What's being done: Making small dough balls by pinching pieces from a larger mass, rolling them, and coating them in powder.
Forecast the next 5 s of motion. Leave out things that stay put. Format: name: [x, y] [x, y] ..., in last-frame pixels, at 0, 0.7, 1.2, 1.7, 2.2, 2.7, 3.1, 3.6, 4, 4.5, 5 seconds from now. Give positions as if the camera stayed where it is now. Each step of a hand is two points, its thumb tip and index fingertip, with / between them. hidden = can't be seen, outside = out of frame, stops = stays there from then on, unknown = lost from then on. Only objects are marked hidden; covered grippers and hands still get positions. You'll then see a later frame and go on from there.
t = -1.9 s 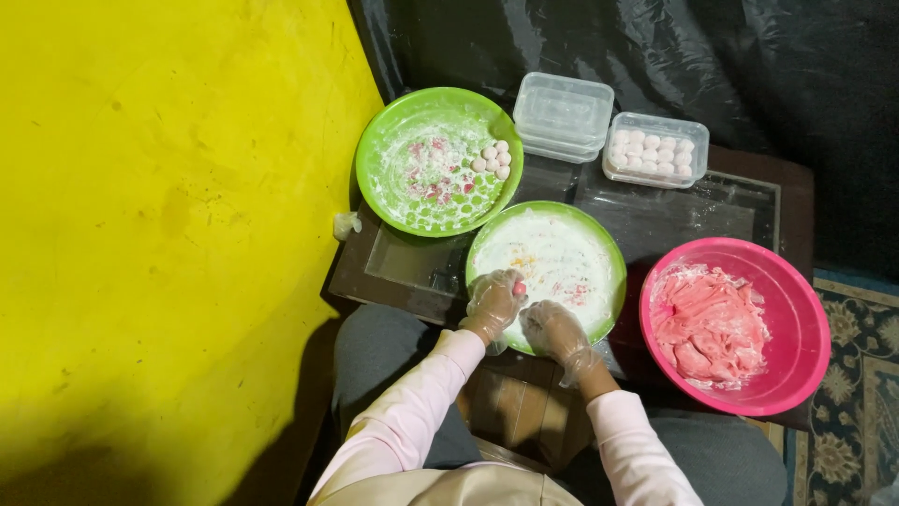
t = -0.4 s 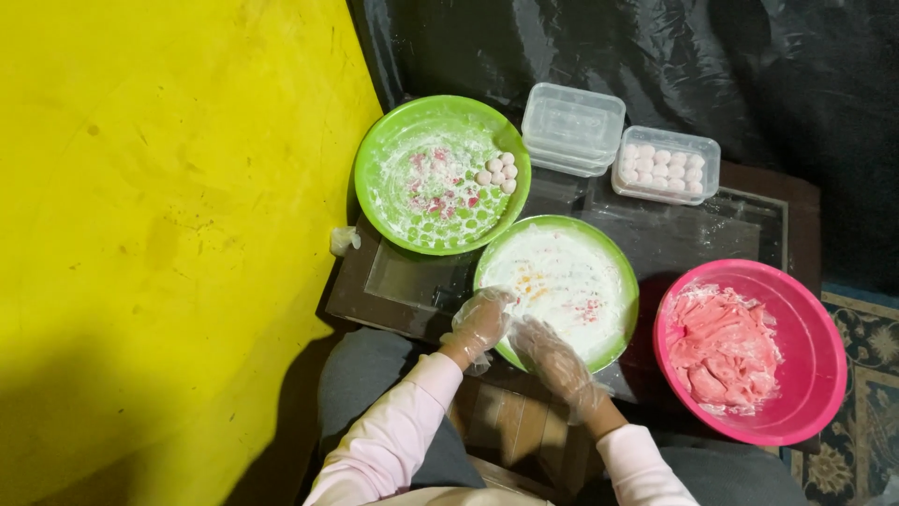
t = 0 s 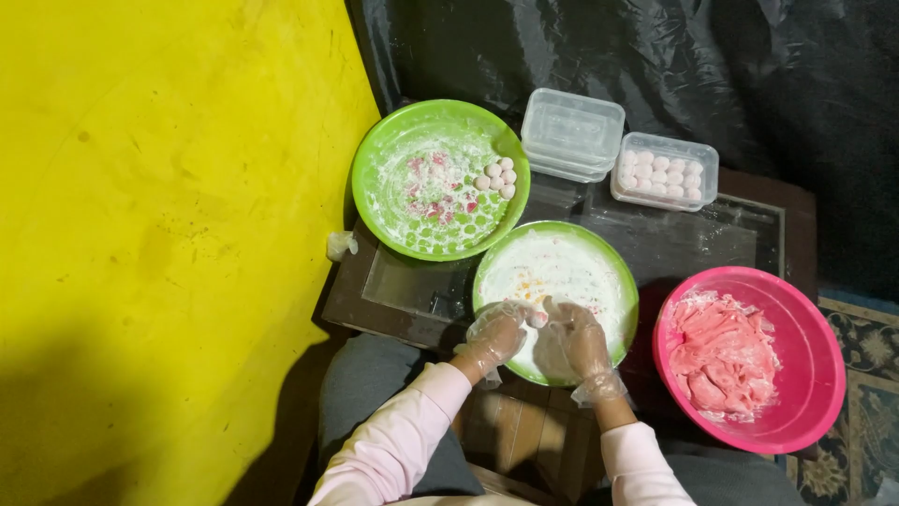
small powdered pink dough ball: [538, 319] [536, 328] hidden hidden hidden hidden hidden [514, 198] stops
left hand: [527, 327]/[531, 315] [527, 327]/[530, 327] [530, 332]/[529, 326] [533, 329]/[527, 324] [518, 338]/[526, 324] [526, 347]/[525, 336] [526, 350]/[523, 340] [529, 340]/[534, 324] [542, 344]/[549, 321] [662, 386]/[671, 334] [691, 398]/[683, 352]
right hand: [554, 325]/[560, 313] [544, 337]/[541, 317] [547, 328]/[540, 320] [547, 325]/[544, 315] [550, 328]/[552, 333] [505, 204]/[500, 198] [501, 189]/[497, 190] [554, 259]/[555, 261] [596, 333]/[594, 314] [691, 363]/[699, 334] [673, 356]/[691, 335]

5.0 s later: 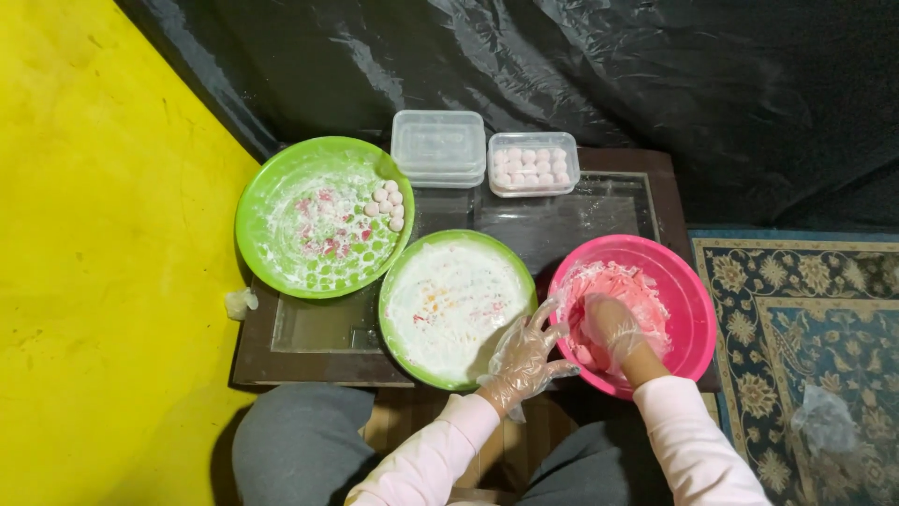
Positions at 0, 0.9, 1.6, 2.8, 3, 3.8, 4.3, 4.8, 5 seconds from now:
small piece of pink dough: hidden hidden hidden hidden hidden hidden hidden [586, 311] [548, 308]
left hand: [580, 373]/[567, 331] [579, 374]/[564, 338] [578, 371]/[564, 338] [584, 365]/[567, 338] [583, 363]/[568, 336] [584, 359]/[569, 333] [584, 361]/[577, 321] [575, 331]/[576, 298] [547, 331]/[549, 301]
right hand: [571, 335]/[584, 311] [600, 352]/[589, 320] [575, 298]/[586, 302] [581, 334]/[586, 325] [608, 348]/[600, 322] [600, 313]/[606, 309] [638, 310]/[635, 298] [590, 323]/[586, 299] [553, 332]/[558, 315]

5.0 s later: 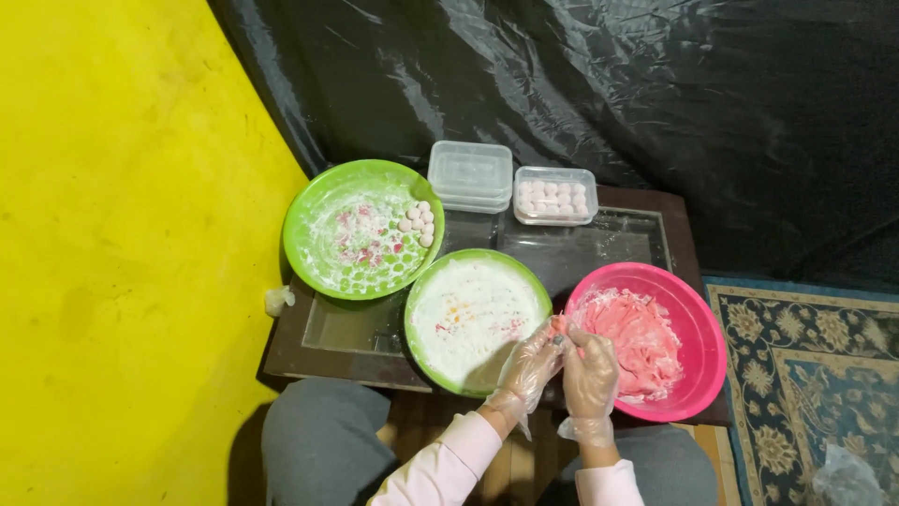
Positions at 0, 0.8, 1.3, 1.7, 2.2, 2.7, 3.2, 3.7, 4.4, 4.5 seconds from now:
small piece of pink dough: [559, 325] [482, 349] [479, 358] [489, 362] [475, 353] [475, 359] [486, 370] [467, 344] [478, 364] [480, 364]
left hand: [557, 346]/[560, 320] [480, 364]/[488, 342] [474, 374]/[475, 374] [485, 383]/[490, 362] [476, 355]/[478, 345] [478, 366]/[472, 356] [478, 383]/[483, 362] [458, 354]/[474, 335] [476, 371]/[479, 348] [477, 375]/[481, 350]
right hand: [563, 345]/[568, 330] [483, 374]/[496, 326] [487, 348]/[492, 336] [500, 331]/[494, 336] [475, 367]/[465, 347] [466, 374]/[475, 336] [495, 332]/[486, 343] [471, 385]/[457, 355] [474, 353]/[477, 346] [483, 342]/[480, 347]

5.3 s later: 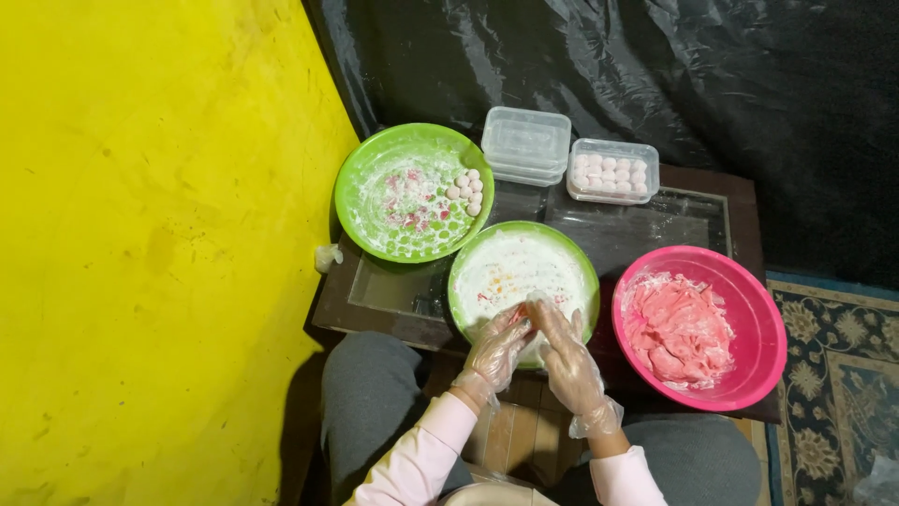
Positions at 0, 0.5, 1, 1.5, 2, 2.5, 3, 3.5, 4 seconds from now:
small piece of pink dough: [521, 315] [541, 322] [526, 315] [537, 318] [540, 325] [527, 326] [536, 323] [540, 325] [519, 313]
left hand: [530, 321]/[530, 302] [530, 329]/[536, 312] [515, 313]/[536, 302] [523, 321]/[536, 308] [533, 336]/[538, 330] [522, 313]/[530, 318] [531, 325]/[533, 328] [530, 337]/[536, 328] [520, 326]/[525, 316]
right hand: [544, 341]/[539, 300] [538, 323]/[538, 311] [540, 320]/[533, 301] [529, 332]/[531, 309] [552, 310]/[541, 319] [538, 333]/[523, 308] [525, 330]/[532, 313] [550, 304]/[541, 320] [552, 343]/[534, 312]

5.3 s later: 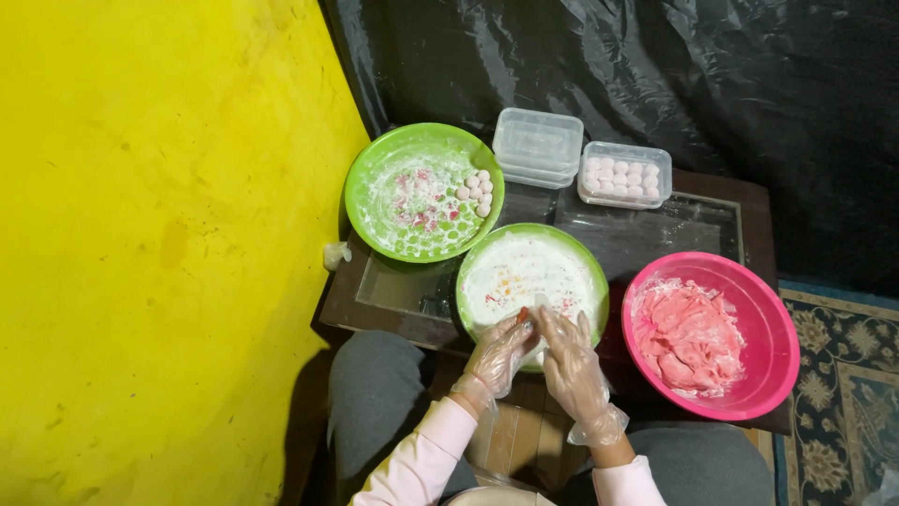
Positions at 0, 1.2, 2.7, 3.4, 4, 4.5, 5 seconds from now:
small piece of pink dough: [524, 319] [542, 339] [541, 339] [530, 327] [526, 325] [532, 332] [529, 333]
left hand: [530, 324]/[534, 313] [530, 357]/[543, 333] [532, 345]/[538, 336] [521, 329]/[531, 317] [533, 335]/[536, 318] [517, 328]/[543, 320] [504, 316]/[537, 307]
right hand: [552, 347]/[541, 304] [544, 328]/[541, 327] [551, 322]/[541, 331] [541, 340]/[550, 317] [540, 340]/[537, 318] [538, 338]/[536, 330] [526, 349]/[534, 318]

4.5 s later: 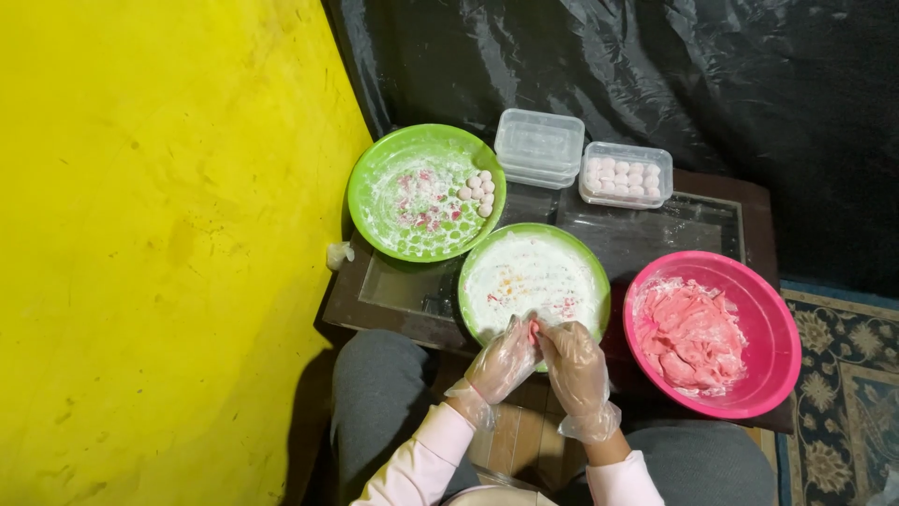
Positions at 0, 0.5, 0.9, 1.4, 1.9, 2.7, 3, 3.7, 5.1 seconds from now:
small piece of pink dough: [534, 330] [531, 331] [522, 340] [516, 348] [511, 356] hidden hidden hidden hidden
left hand: [519, 327]/[545, 318] [506, 315]/[539, 305] [497, 305]/[534, 303] [480, 302]/[526, 305] [481, 306]/[530, 315] [537, 343]/[546, 324] [512, 318]/[547, 318] [486, 314]/[537, 311] [467, 312]/[505, 292]
right hand: [540, 337]/[538, 328] [528, 347]/[536, 316] [521, 359]/[527, 326] [506, 370]/[497, 333] [508, 367]/[506, 339] [518, 344]/[540, 295] [502, 329]/[529, 288] [489, 327]/[505, 296] [472, 362]/[491, 309]

